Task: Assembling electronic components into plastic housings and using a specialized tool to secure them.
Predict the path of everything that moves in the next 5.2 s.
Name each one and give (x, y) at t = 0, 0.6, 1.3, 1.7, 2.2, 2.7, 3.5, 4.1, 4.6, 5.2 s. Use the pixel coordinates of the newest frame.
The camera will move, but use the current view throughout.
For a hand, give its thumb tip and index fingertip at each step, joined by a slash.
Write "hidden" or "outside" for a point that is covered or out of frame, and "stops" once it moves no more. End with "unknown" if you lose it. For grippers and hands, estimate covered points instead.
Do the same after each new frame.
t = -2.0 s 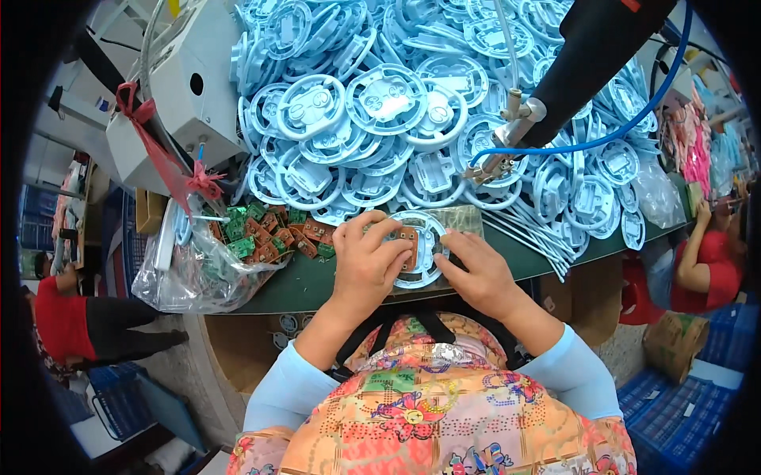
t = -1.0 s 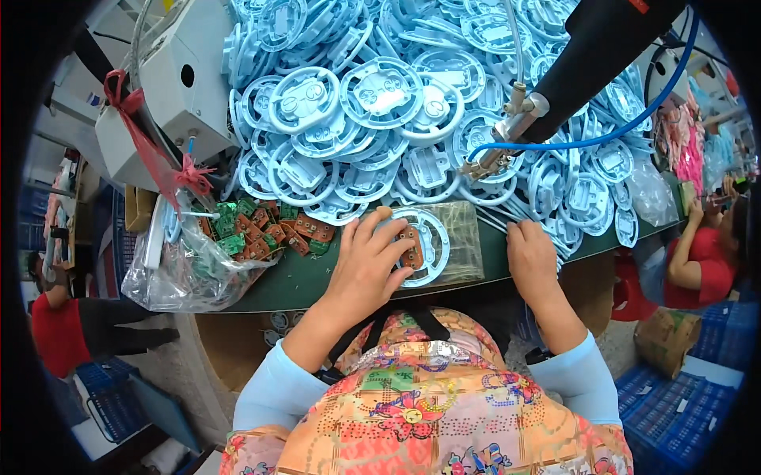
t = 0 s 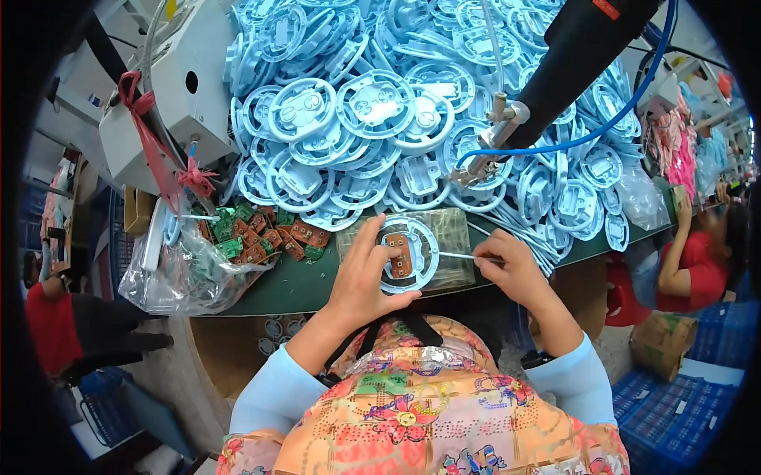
thin light blue antenna rod: (471, 258) (458, 256) (452, 254) (451, 255) (471, 256) (474, 257) (496, 255) (489, 256) (472, 256) (468, 260)
black electric screwdriver: (562, 71) (562, 71) (562, 71) (562, 71) (562, 71) (576, 66) (559, 120) (557, 134) (556, 32) (526, 48)
left hand: (410, 291)/(395, 252) (410, 292)/(398, 251) (407, 294)/(400, 250) (416, 279)/(401, 250) (415, 258)/(402, 250) (418, 257)/(405, 250) (416, 263)/(402, 247) (419, 262)/(404, 245) (411, 263)/(405, 246) (400, 238)/(393, 224)
right hand: (479, 261)/(479, 254) (466, 260)/(466, 254) (462, 257)/(461, 250) (461, 259)/(459, 250) (557, 155)/(571, 116) (547, 80)/(518, 6) (530, 137)/(494, 32) (482, 154)/(493, 75) (490, 15)/outside (457, 32)/outside

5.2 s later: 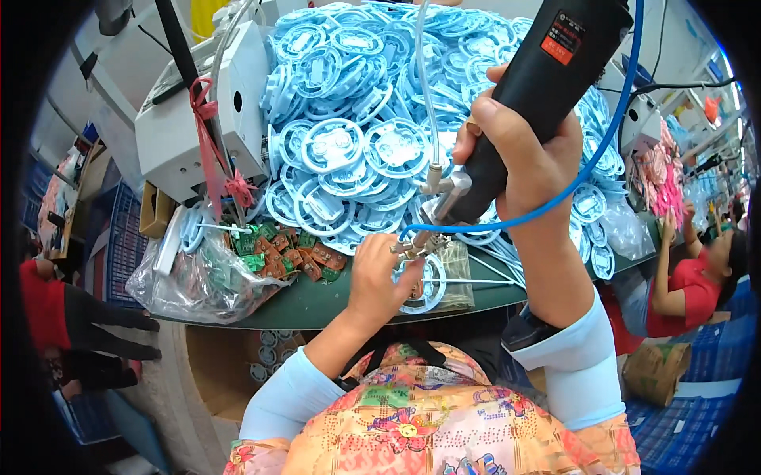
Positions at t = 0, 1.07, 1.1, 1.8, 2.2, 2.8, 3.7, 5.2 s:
brown circuit board: (413, 283) (412, 281) (411, 279) (416, 264) (413, 260) (417, 265) (419, 272) hidden
thin light blue antenna rod: (471, 281) (467, 279) (468, 279) hidden hidden hidden (479, 263) hidden
black electric screwdriver: (523, 113) (484, 122) (487, 120) (540, 162) (536, 183) (540, 164) (552, 118) (553, 119)
light blue steering wheel cover: (397, 147) (397, 147) (397, 147) (397, 147) (397, 147) (397, 147) (397, 147) (426, 276)
left hand: (412, 262)/(408, 249) (402, 317)/(405, 292) (402, 316)/(405, 291) (407, 305)/(407, 286) (407, 302)/(413, 280) (415, 308)/(414, 273) (414, 292)/(411, 267) (397, 278)/(388, 259)
right hand: (482, 104)/(487, 74) (433, 142)/(444, 105) (445, 134)/(455, 96) (490, 173)/(496, 120) (470, 207)/(485, 151) (489, 180)/(496, 125) (516, 123)/(527, 91) (423, 261)/(415, 238)

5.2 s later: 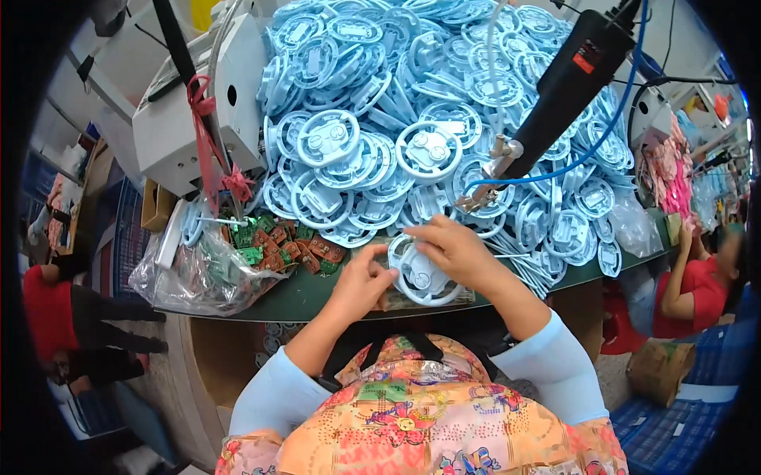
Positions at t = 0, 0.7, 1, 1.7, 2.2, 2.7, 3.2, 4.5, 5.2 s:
light blue round plastic housing base: (416, 280) (411, 281) (410, 281) (412, 280) (413, 283) (413, 259) (402, 277) hidden (403, 276)
thin light blue antenna rod: hidden (496, 286) (497, 282) (496, 279) (493, 277) (453, 241) (460, 259) hidden (455, 263)
black electric screwdriver: (554, 104) (554, 104) (554, 104) (554, 104) (554, 104) (551, 105) (537, 94) (427, 101) (414, 103)
light blue steering wheel cover: (424, 270) (416, 274) (414, 275) (412, 275) (416, 275) (413, 268) (403, 283) hidden (402, 280)
left hand: (395, 272)/(387, 252) (392, 275)/(396, 257) (390, 275)/(401, 258) (394, 276)/(401, 262) (395, 280)/(394, 270) (381, 275)/(389, 262) (402, 260)/(396, 246) unknown
right hand: (421, 254)/(413, 231) (424, 317)/(413, 246) (426, 315)/(408, 248) (425, 317)/(404, 252) (411, 316)/(403, 258) (536, 129)/(541, 97) (509, 92)/(495, 42) (399, 115)/(412, 73) (387, 125)/(403, 83)

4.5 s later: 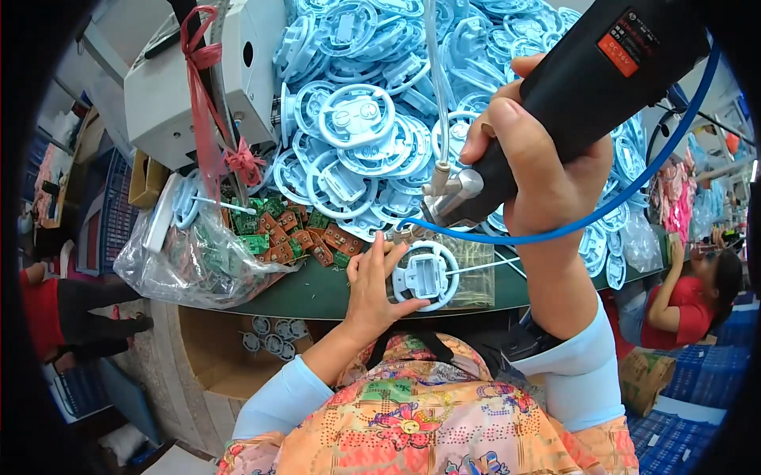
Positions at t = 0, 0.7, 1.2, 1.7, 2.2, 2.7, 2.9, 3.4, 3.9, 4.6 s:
light blue round plastic housing base: hidden (424, 274) (424, 277) (423, 275) (421, 276) (419, 278) (421, 277) (420, 271) (422, 263) (416, 259)
thin light blue antenna rod: hidden (479, 266) (478, 263) (483, 262) (473, 277) (474, 281) (463, 278) (491, 285) (492, 274) hidden
black electric screwdriver: (556, 113) (528, 106) (613, 158) (581, 147) (588, 178) (560, 161) (500, 161) (671, 214) (620, 225) (581, 226)
light blue steering wheel cover: hidden (425, 279) (425, 282) (423, 280) (422, 281) (420, 282) (423, 281) (421, 275) (423, 268) (417, 263)
right hand: (496, 112)/(510, 64) (471, 118)/(495, 73) (558, 138)/(573, 85) (531, 145)/(549, 101) (508, 174)/(525, 96) (468, 157)/(492, 77) (414, 170)/(448, 104) (642, 190)/(639, 113) (565, 212)/(588, 159) (497, 233)/(531, 157)

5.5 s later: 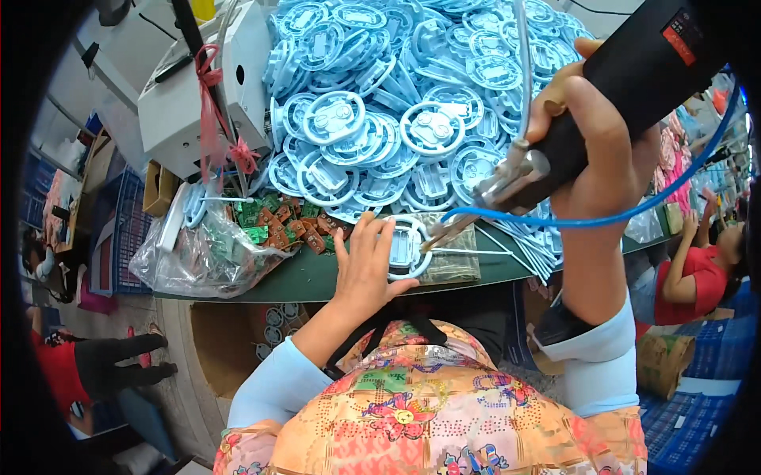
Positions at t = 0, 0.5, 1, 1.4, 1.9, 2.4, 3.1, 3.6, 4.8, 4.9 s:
light blue round plastic housing base: (400, 248) (398, 245) (398, 243) (398, 249) (373, 246) (389, 244) (352, 332) hidden hidden hidden
thin light blue antenna rod: (471, 252) (459, 288) (467, 262) (464, 248) (407, 328) (448, 328) (374, 345) hidden hidden hidden
black electric screwdriver: (604, 101) (545, 124) (570, 97) (549, 79) stops
light blue steering wheel cover: (401, 253) (399, 250) (399, 247) (399, 254) (381, 243) (398, 241) (359, 329) hidden hidden hidden
left hand: (412, 283)/(397, 225) (424, 274)/(433, 259) (421, 278)/(433, 252) (408, 265)/(398, 219) (368, 266)/(367, 223) (382, 269)/(384, 228) (339, 352)/(358, 309) (282, 359)/(278, 346) (336, 248)/(330, 227) (336, 248)/(330, 227)
right hand: (566, 85)/(556, 43) (498, 121)/(512, 90) (524, 91)/(537, 63) (509, 169)/(532, 148) (501, 202)/(504, 196) (392, 264)/(414, 260) (480, 200)/(485, 189) (468, 198)/(474, 196) (347, 212)/(344, 201) (338, 206)/(335, 197)

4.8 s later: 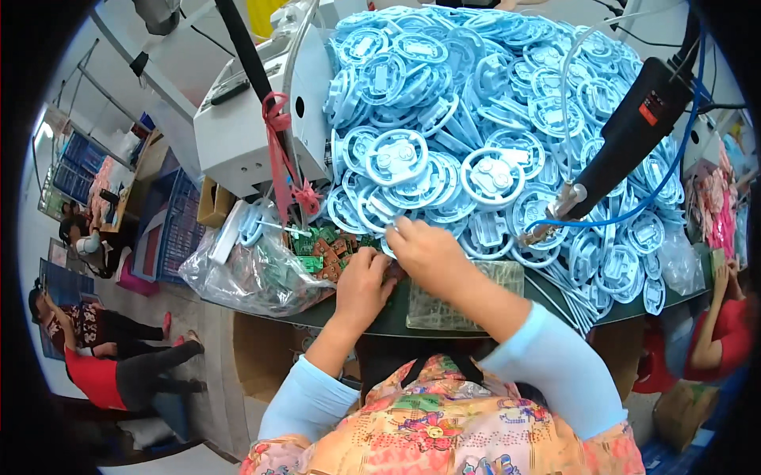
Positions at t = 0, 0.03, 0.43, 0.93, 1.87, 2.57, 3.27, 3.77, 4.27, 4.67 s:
light blue round plastic housing base: (385, 208) (386, 208) (386, 194) (494, 291) (485, 299) (494, 300) (465, 301) stops
brown circuit board: hidden hidden hidden hidden (429, 303) (426, 300) (433, 296) (461, 303) stops
left hand: (390, 281)/(387, 262) (390, 281)/(386, 262) (385, 277)/(392, 264) (391, 268)/(389, 261) (425, 305)/(424, 298) (418, 304)/(422, 295) (427, 302)/(430, 292) (455, 309)/(462, 301) (450, 315)/(461, 301) (446, 320)/(457, 300)
right hand: (405, 251)/(404, 241) (397, 244)/(394, 235) (406, 198)/(413, 190) (518, 291)/(517, 286) (521, 313)/(522, 287) (451, 276)/(453, 274) (496, 322)/(491, 308) (492, 325)/(488, 309) (520, 313)/(521, 296) (558, 304)/(561, 304)

